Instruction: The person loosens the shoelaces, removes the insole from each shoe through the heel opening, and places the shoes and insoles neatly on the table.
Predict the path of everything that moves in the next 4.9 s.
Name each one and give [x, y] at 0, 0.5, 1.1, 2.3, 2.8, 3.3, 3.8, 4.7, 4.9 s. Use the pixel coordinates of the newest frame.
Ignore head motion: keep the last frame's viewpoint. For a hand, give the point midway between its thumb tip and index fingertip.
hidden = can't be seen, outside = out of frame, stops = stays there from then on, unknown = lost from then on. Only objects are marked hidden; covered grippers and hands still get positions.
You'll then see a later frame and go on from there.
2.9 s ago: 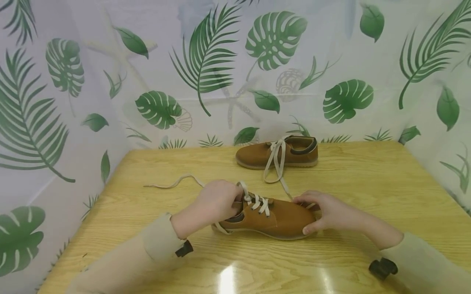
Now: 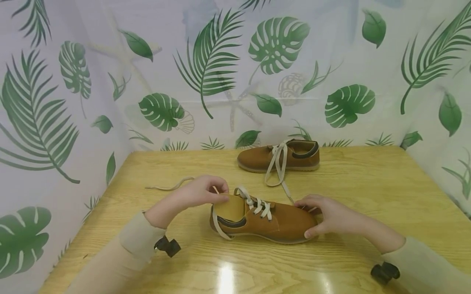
tan insole: [231, 208] [231, 207] [230, 208] [221, 204] [213, 200] [207, 198] [202, 195] [190, 190] [189, 190]
left hand: [236, 195] [234, 193] [228, 194] [211, 189] [199, 184] [191, 180] [184, 178] [167, 174] [165, 175]

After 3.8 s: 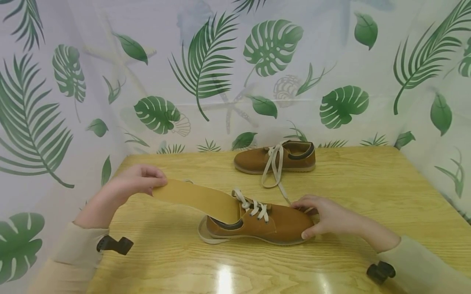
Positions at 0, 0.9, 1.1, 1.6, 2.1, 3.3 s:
tan insole: [199, 198] [187, 193] [186, 193] [178, 191] [174, 189] [157, 192]
left hand: [180, 181] [163, 177] [161, 178] [153, 180] [147, 182] [136, 189]

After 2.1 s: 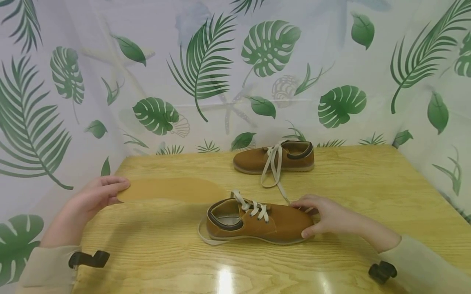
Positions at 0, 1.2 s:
tan insole: [173, 189] [156, 193]
left hand: [147, 183] [136, 190]

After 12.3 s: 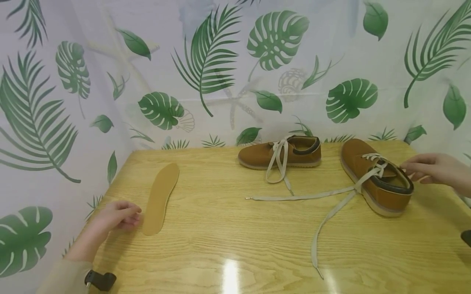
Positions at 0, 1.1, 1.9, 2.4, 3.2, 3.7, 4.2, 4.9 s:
left hand: [155, 206] [200, 188] [225, 174] [232, 167] [239, 159] [243, 158] [248, 157] [248, 157]
right hand: [396, 162] [367, 148] [348, 142] [332, 143] [322, 146] [318, 147] [315, 148] [313, 151]

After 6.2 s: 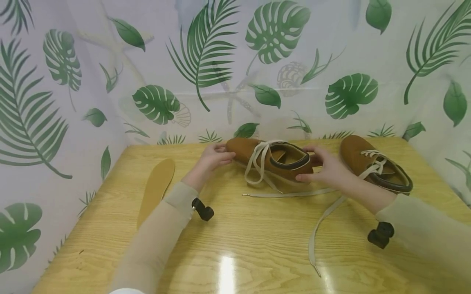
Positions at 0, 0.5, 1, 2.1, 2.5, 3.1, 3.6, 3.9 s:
brown lace-up shoe: [270, 159] [266, 165] [266, 173] [267, 200] [267, 207] [262, 218] [256, 226] [253, 227]
left hand: [238, 149] [234, 147] [235, 152] [243, 163] [247, 168] [254, 172] [264, 177] [266, 180]
right hand: [301, 162] [296, 170] [294, 181] [281, 209] [276, 218] [276, 245] [265, 246] [259, 247]

